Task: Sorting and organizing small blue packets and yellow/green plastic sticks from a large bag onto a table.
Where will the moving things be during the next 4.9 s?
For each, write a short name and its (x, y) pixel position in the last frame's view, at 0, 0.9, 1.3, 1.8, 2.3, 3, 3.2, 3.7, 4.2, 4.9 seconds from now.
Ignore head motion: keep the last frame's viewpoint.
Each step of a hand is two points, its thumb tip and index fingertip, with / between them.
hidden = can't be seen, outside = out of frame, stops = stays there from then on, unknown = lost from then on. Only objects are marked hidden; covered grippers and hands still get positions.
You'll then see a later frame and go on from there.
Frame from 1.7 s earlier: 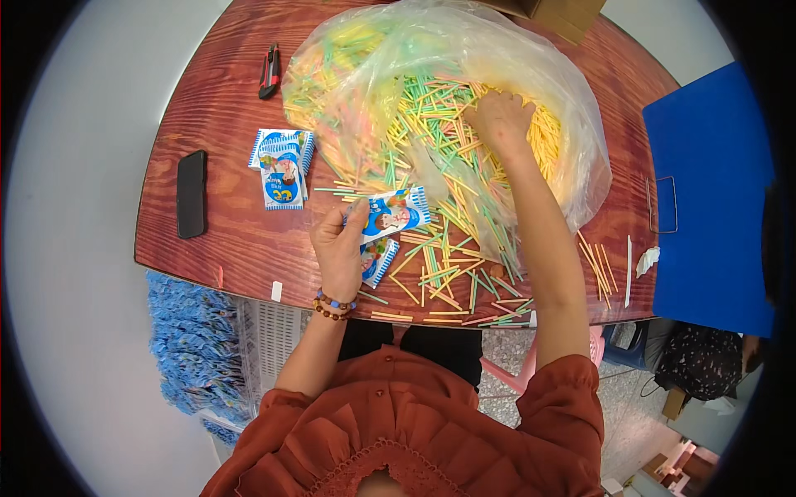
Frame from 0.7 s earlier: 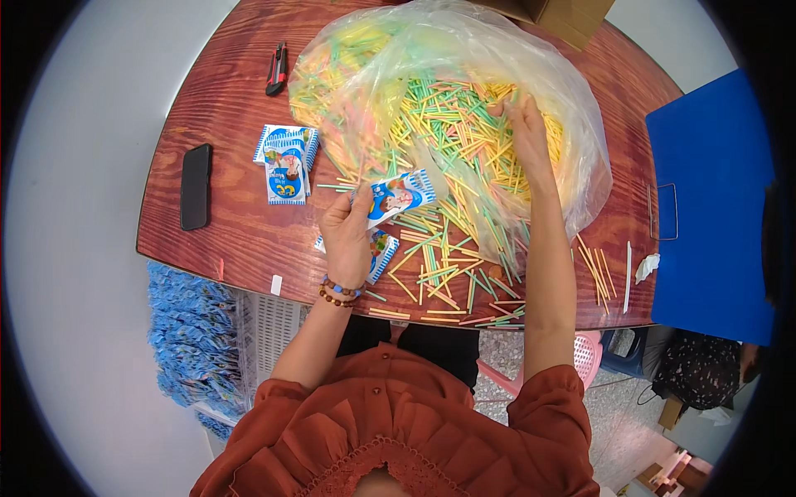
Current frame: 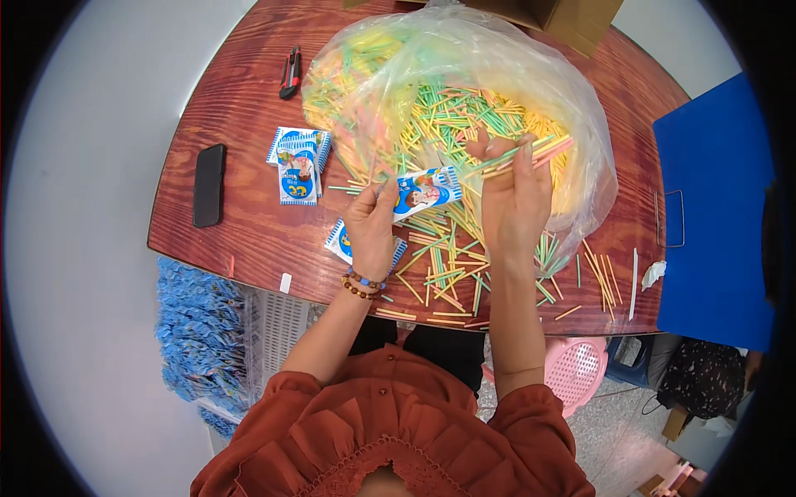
blue and white packet: (422, 193) (411, 196) (405, 193) (381, 169) (314, 174) (304, 189) stops
blue and white packet: (358, 247) (358, 247) (358, 247) (358, 247) (358, 247) (352, 246) (358, 242) (384, 221) (424, 221) (397, 212)
bunch of multicolored sticks: (520, 157) (464, 184) (454, 177) hidden hidden hidden hidden hidden hidden hidden
left hand: (391, 181)/(403, 191) (383, 189)/(393, 184) (382, 186)/(394, 177) (352, 172)/(372, 155) (296, 199)/(302, 186) (315, 206)/(298, 193) (327, 203)/(314, 187) (379, 202)/(378, 201) (390, 197)/(397, 202) (359, 199)/(371, 204)
right hand: (530, 146)/(516, 138) (456, 174)/(442, 149) (437, 170)/(428, 133) (407, 156)/(415, 113) (332, 159)/(327, 152) (387, 242)/(404, 228) (395, 226)/(404, 225) (406, 211)/(405, 209) (442, 200)/(434, 207) (553, 144)/(547, 134)

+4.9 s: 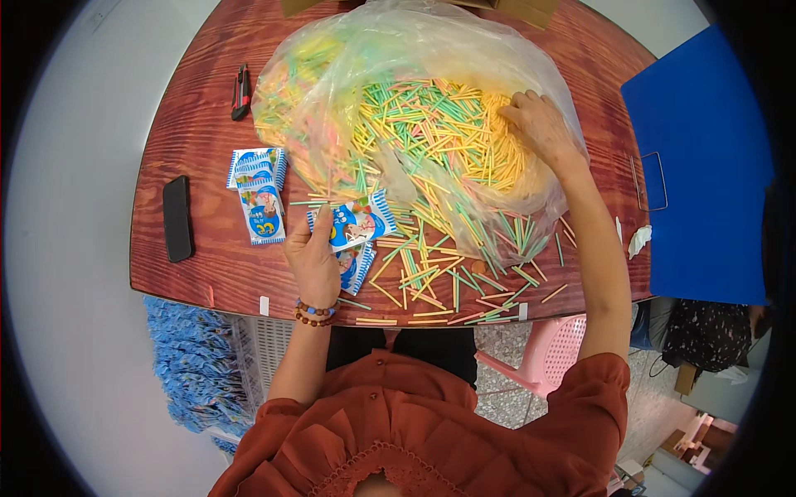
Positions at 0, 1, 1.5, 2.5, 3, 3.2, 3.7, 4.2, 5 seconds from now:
blue and white packet: (353, 224) (361, 219) (373, 200) (348, 192) (339, 187) (338, 188) (296, 171) (265, 216) (268, 218)
blue and white packet: (352, 265) (352, 265) (352, 265) (352, 265) (352, 265) (352, 265) (352, 265) (352, 265) (321, 259)
bunch of yellow sticks: hidden (520, 91) (465, 141) (385, 154) (374, 159) (363, 156) hidden hidden hidden
left hand: (319, 213)/(332, 216) (330, 205)/(341, 208) (340, 188)/(354, 188) (321, 188)/(338, 181) (311, 187)/(326, 179) (310, 187)/(324, 178) (280, 186)/(285, 159) (263, 218)/(262, 205) (263, 221)/(242, 212)
right hand: (514, 123)/(507, 113) (516, 96)/(515, 96) (472, 136)/(461, 120) (380, 160)/(365, 136) (372, 154)/(351, 138) (359, 158)/(342, 139) (309, 182)/(308, 147) (276, 195)/(279, 204) (361, 238)/(371, 232)

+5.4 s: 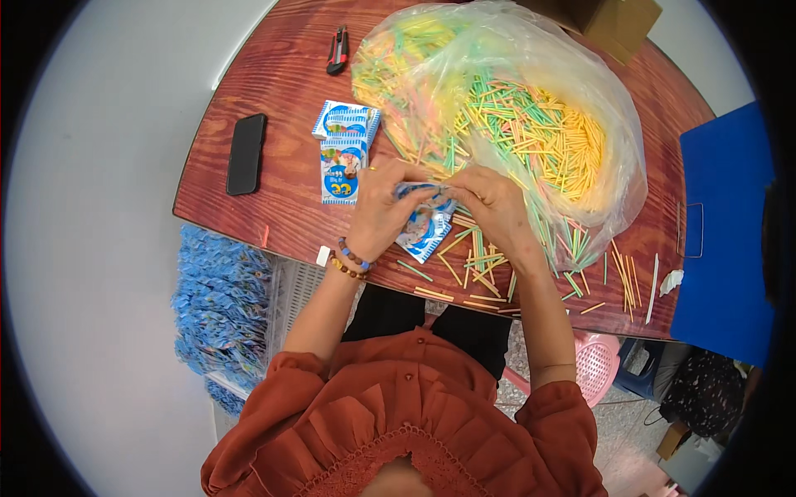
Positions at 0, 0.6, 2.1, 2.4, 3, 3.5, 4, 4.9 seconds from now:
blue and white packet: (424, 201) (467, 204) (471, 196) (470, 195) (471, 192) (473, 180) (457, 183) (456, 181)
bunch of yellow sticks: hidden hidden hidden (585, 126) (586, 125) (564, 153) (536, 173) (519, 190)
left hand: (425, 194)/(417, 169) (440, 188)/(440, 184) (440, 183)/(448, 184) (438, 182)/(447, 183) (440, 179)/(450, 180) (435, 167)/(451, 172) (425, 169)/(441, 172) (425, 170)/(435, 175)
right hand: (454, 193)/(453, 189) (472, 195)/(468, 196) (577, 141)/(575, 128) (582, 133)/(582, 123) (586, 123)/(578, 123) (579, 137)/(563, 129) (556, 162)/(540, 151) (525, 177)/(512, 176)

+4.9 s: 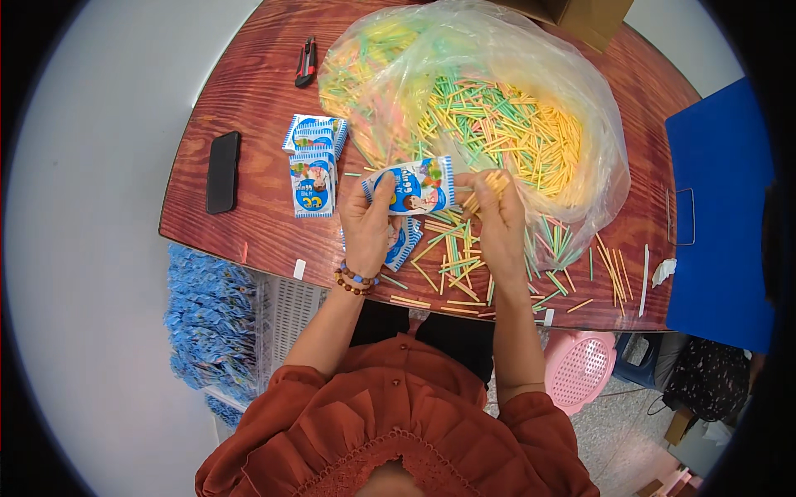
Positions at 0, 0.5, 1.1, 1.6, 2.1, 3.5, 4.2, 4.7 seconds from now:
blue and white packet: (412, 188) (413, 198) (419, 196) (435, 207) (431, 200) (432, 196) (385, 149) (313, 187)
bunch of yellow sticks: (486, 190) (470, 197) (515, 185) (520, 188) (488, 184) (486, 186) hidden hidden
left hand: (389, 177)/(400, 181) (412, 192)/(412, 190) (401, 190)/(406, 199) (410, 197)/(419, 201) (412, 192)/(422, 187) (418, 192)/(428, 183) (367, 165)/(378, 143) (312, 206)/(296, 195)
right hand: (491, 176)/(479, 176) (455, 195)/(455, 192) (486, 179)/(480, 177) (537, 179)/(522, 168) (486, 180)/(469, 176) (483, 181)/(466, 170) (404, 161)/(407, 140) (320, 186)/(332, 191)

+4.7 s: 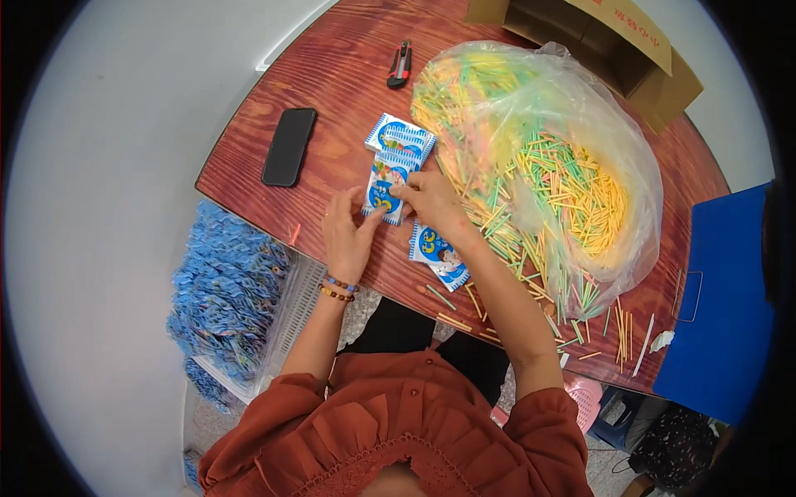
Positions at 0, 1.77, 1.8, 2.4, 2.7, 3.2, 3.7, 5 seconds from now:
blue and white packet: (442, 252) (487, 238) (487, 238) (482, 231) (485, 232) (500, 224) (494, 225) (395, 194)
bunch of yellow sticks: hidden hidden hidden hidden (611, 185) (584, 227) (555, 226) hidden
left hand: (379, 207)/(365, 191) (466, 216)/(471, 221) (465, 216)/(470, 221) (465, 212)/(467, 219) (466, 212)/(469, 217) (472, 201)/(485, 207) (466, 203)/(481, 206) (400, 209)/(401, 191)
right hand: (395, 190)/(402, 198) (601, 198)/(606, 190) (600, 198)/(604, 189) (602, 190)/(603, 185) (608, 185)/(605, 180) (606, 221)/(592, 214) (565, 221)/(550, 213) (415, 187)/(416, 194)

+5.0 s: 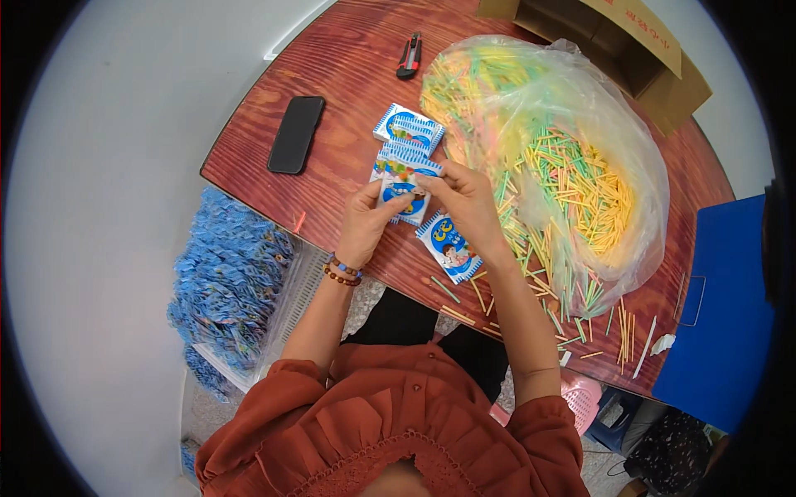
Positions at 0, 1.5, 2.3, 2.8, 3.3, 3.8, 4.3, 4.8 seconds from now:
blue and white packet: (404, 185) (387, 186) stops
blue and white packet: (451, 246) (493, 236) (481, 226) (485, 225) (498, 209) (494, 209) (493, 191) (417, 184)
bunch of yellow sticks: hidden hidden hidden (629, 184) (599, 217) (567, 213) hidden hidden
left hand: (408, 200)/(409, 182) (494, 220)/(498, 218) (478, 208)/(483, 214) (480, 209)/(487, 210) (486, 194)/(496, 198) (480, 193)/(497, 193) (466, 183)/(486, 176) (399, 194)/(401, 191)
right hand: (424, 179)/(424, 186) (523, 234)/(515, 235) (604, 191)/(608, 181) (625, 182)/(621, 176) (603, 212)/(600, 200) (561, 210)/(552, 197) (506, 208)/(520, 182) (443, 177)/(439, 174)

